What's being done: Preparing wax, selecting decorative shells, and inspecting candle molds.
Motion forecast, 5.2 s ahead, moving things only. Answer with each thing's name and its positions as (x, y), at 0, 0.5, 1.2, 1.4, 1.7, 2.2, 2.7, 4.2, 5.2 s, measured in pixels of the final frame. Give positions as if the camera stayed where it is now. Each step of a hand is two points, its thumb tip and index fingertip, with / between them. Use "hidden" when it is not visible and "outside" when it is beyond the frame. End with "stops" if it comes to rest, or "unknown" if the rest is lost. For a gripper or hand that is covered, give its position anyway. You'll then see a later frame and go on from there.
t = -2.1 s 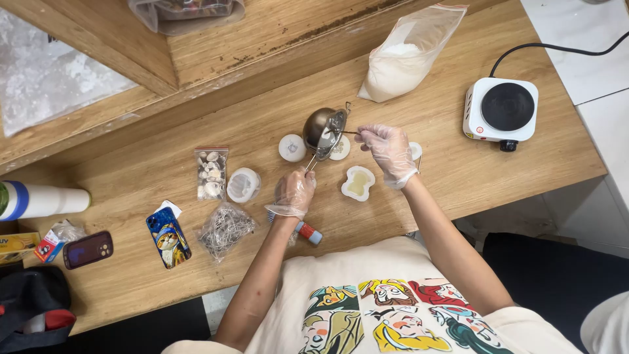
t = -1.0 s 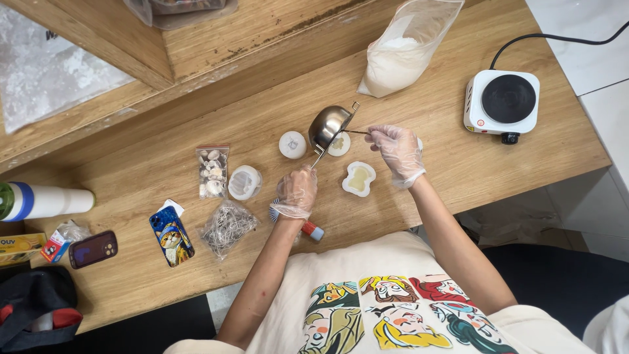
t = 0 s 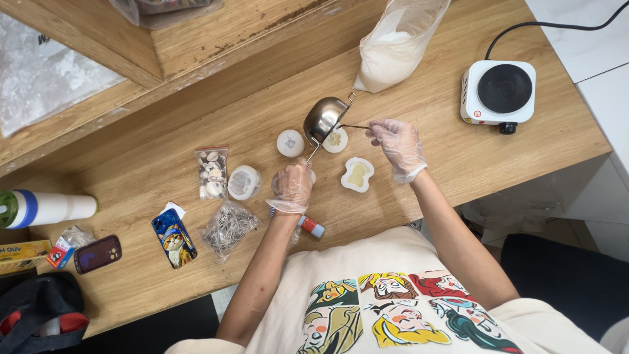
steel melting pot with wire handle: (325, 119) (327, 120) (326, 119) (326, 120) (326, 120) (320, 122) (449, 98) (493, 88) (520, 87)
small gold spoon: (356, 126) (357, 126) (352, 135) (352, 135) (352, 136) (354, 125) (479, 112) (538, 105) (529, 94)
left hand: (309, 164)/(305, 169) (310, 166)/(305, 171) (309, 167)/(302, 172) (309, 167)/(302, 172) (308, 166)/(303, 172) (315, 165)/(312, 173) (426, 142)/(419, 153) (481, 129)/(477, 141) (452, 141)/(445, 167)
right hand: (374, 127)/(370, 125) (375, 126)/(370, 125) (368, 135)/(365, 133) (368, 134)/(364, 133) (368, 135)/(364, 134) (376, 128)/(370, 124) (505, 131)/(498, 124) (555, 124)/(546, 116) (537, 112)/(542, 99)

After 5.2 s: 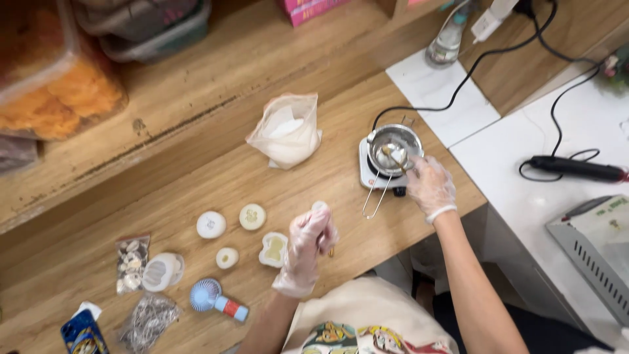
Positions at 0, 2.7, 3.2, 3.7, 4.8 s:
small gold spoon: (395, 159) (386, 174) stops
left hand: (325, 213)/(326, 236) (316, 248)/(317, 264) (318, 249)/(316, 270) (335, 274)/(336, 288) (208, 279)/(204, 267)

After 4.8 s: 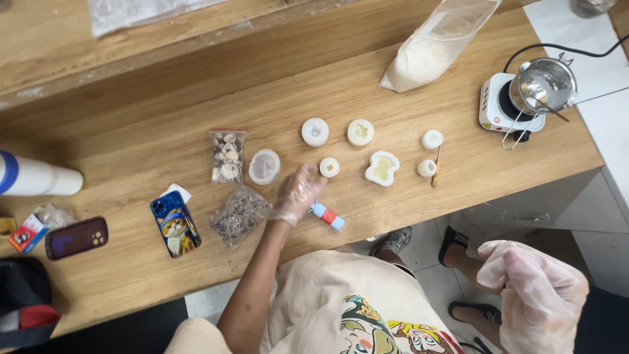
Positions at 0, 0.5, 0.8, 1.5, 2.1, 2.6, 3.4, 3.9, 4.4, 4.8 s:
left hand: (327, 181)/(315, 171) (310, 139)/(297, 130) (318, 136)/(302, 119) (357, 155)/(357, 126) (357, 150)/(357, 122) (356, 150)/(355, 123) (356, 144)/(355, 122) (354, 152)/(357, 124) stops
right hand: (514, 256)/(494, 281) (438, 230)/(431, 243) (419, 222)/(421, 231) (418, 216)/(433, 230) (420, 216)/(431, 226) (417, 216)/(429, 227) (415, 216)/(427, 224) (414, 215)/(425, 222) (411, 211)/(424, 221) (410, 211)/(424, 222)

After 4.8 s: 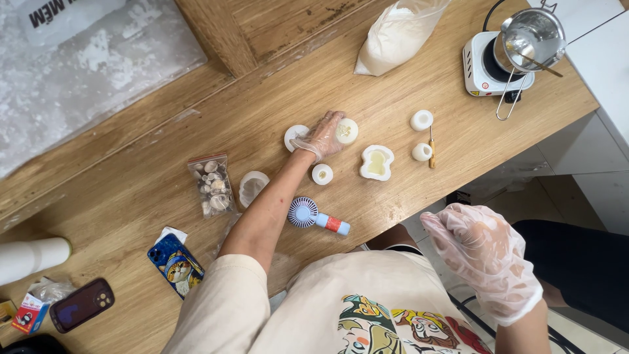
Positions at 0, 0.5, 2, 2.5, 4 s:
round silicone mold with yellowish wax: (346, 131) (346, 130) (344, 135) (345, 136) (362, 122)
left hand: (346, 146)/(343, 114) (344, 147)/(344, 116) (342, 151)/(340, 118) (344, 150)/(342, 119) (382, 200)/(374, 164)
right hand: (424, 223)/(440, 233) (423, 221)/(441, 232) (426, 220)/(443, 229) (425, 220)/(441, 227) (457, 243)/(460, 241)

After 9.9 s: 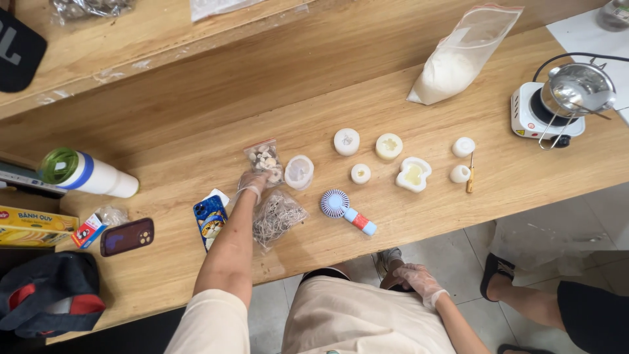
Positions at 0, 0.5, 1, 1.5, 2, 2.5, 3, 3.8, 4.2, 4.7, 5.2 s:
zip bag of seashells: (265, 162) (267, 160) (260, 160) (284, 188) (373, 218) (383, 224) stops
left hand: (271, 172)/(258, 174) (265, 172)/(249, 177) (279, 169)/(244, 167) (295, 214)/(276, 184) (359, 264)/(352, 213) (368, 268)/(362, 217) (366, 267)/(363, 216) (364, 266)/(356, 213) (364, 263)/(357, 210) stops
right hand: (397, 271)/(394, 274) (395, 271)/(394, 273) (404, 276)/(402, 279) (395, 218)/(390, 212) (401, 202)/(395, 190) (419, 204)/(407, 204) (419, 206)/(410, 200) (420, 209)/(408, 206) (418, 208)/(404, 199) (418, 210)/(401, 204) (418, 212)/(399, 210)

